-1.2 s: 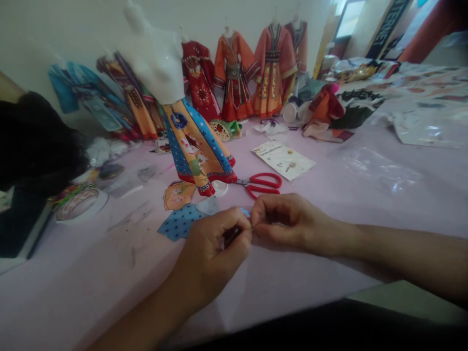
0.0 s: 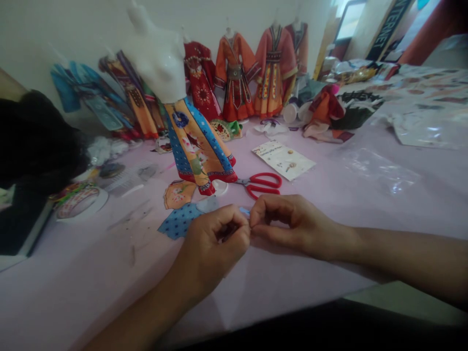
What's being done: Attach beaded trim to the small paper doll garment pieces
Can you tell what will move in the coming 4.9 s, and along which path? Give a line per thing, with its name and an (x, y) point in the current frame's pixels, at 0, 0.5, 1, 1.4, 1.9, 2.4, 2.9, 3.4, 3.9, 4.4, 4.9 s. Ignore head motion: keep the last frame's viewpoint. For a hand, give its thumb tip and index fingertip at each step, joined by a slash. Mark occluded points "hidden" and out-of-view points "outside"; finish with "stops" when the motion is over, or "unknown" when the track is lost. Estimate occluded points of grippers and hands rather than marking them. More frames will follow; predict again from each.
orange floral garment piece with dark beaded trim: (230, 233) (231, 234) (231, 236) (232, 236) (231, 235) (233, 236) (257, 233) (256, 237) (258, 239) (254, 239) (254, 241)
left hand: (249, 234)/(245, 245) (250, 236)/(245, 247) (249, 235)/(245, 248) (249, 234)/(244, 247) (251, 231)/(246, 243) (248, 238)/(244, 251) (246, 218)/(247, 226) (245, 223)/(249, 220) (248, 226)/(248, 215) (255, 225)/(245, 212) (254, 228)/(252, 220)
right hand: (251, 235)/(257, 233) (256, 238)/(261, 238) (254, 232)/(260, 231) (254, 234)/(257, 231) (253, 233)/(258, 231) (256, 240)/(261, 239) (258, 209)/(261, 214) (261, 203)/(261, 204) (261, 199)/(257, 204) (259, 213)/(260, 211) (256, 220)/(260, 214)

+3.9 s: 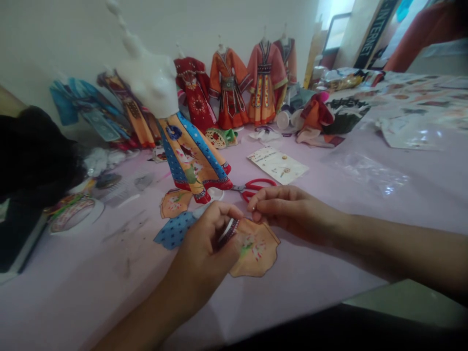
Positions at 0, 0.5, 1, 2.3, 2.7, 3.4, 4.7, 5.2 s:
orange floral garment piece with dark beaded trim: (252, 247) (249, 247) (249, 249) (251, 253) (251, 254) (250, 253) (258, 229) (256, 214)
left hand: (243, 234)/(242, 223) (250, 232)/(241, 220) (249, 236)/(247, 228) (254, 237)/(255, 227) (254, 237)/(255, 229) (255, 233)/(248, 224) (243, 220)/(239, 208) (227, 210)/(231, 210)
right hand: (254, 207)/(251, 212) (253, 220)/(254, 219) (250, 228)/(255, 221) (253, 229)/(251, 222) (254, 231)/(250, 222) (255, 226)/(249, 222) (256, 207)/(262, 208) (262, 198)/(260, 198)

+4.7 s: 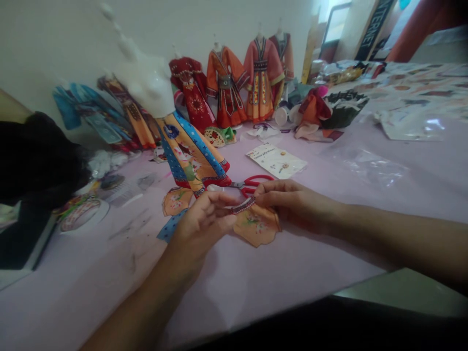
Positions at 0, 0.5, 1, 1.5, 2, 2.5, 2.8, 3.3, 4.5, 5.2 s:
orange floral garment piece with dark beaded trim: (255, 222) (253, 208) (253, 214) (250, 229) (251, 227) (253, 221) (255, 222) (256, 221) (256, 217) (253, 217)
left hand: (241, 214)/(236, 203) (225, 205)/(230, 205) (221, 200)/(230, 203) (237, 213)/(231, 204) (232, 210)/(230, 204) (223, 204)/(228, 206) (222, 202)/(229, 206) (227, 205)/(232, 204) (229, 213)/(230, 214) (225, 210)/(227, 210)
right hand: (253, 202)/(259, 203) (259, 193)/(257, 193) (258, 196)/(256, 193) (253, 207)/(254, 202) (253, 205)/(254, 202) (255, 201)/(257, 201) (255, 199)/(257, 199) (256, 198)/(258, 198) stops

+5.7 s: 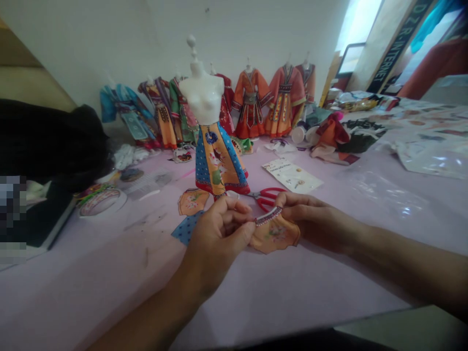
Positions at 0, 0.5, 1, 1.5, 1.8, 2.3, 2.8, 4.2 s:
orange floral garment piece with dark beaded trim: (275, 231) (273, 231) (274, 225) (271, 223) (271, 222) (270, 231) (268, 237) (267, 241)
left hand: (257, 223)/(248, 215) (254, 220)/(248, 214) (262, 225)/(256, 220) (254, 224)/(251, 222) (258, 221)/(257, 223) (264, 224)/(265, 223) (263, 226)/(266, 229) (265, 238)/(272, 246)
right hand: (281, 214)/(279, 211) (280, 214)/(279, 211) (278, 208)/(276, 205) (281, 204)/(273, 199) (289, 195)/(283, 192) (285, 217)/(285, 217) (276, 229)/(277, 229) (273, 241)/(279, 242)

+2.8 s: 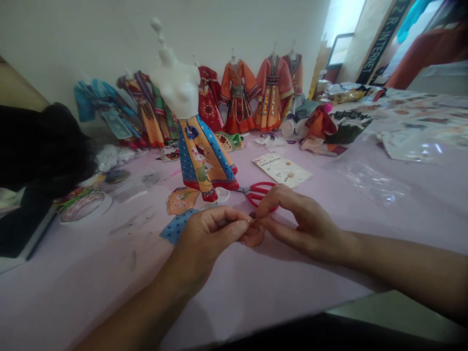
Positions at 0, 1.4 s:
left hand: (250, 222)/(252, 224) (252, 234)/(259, 241)
right hand: (261, 224)/(262, 224) (260, 236)/(266, 237)

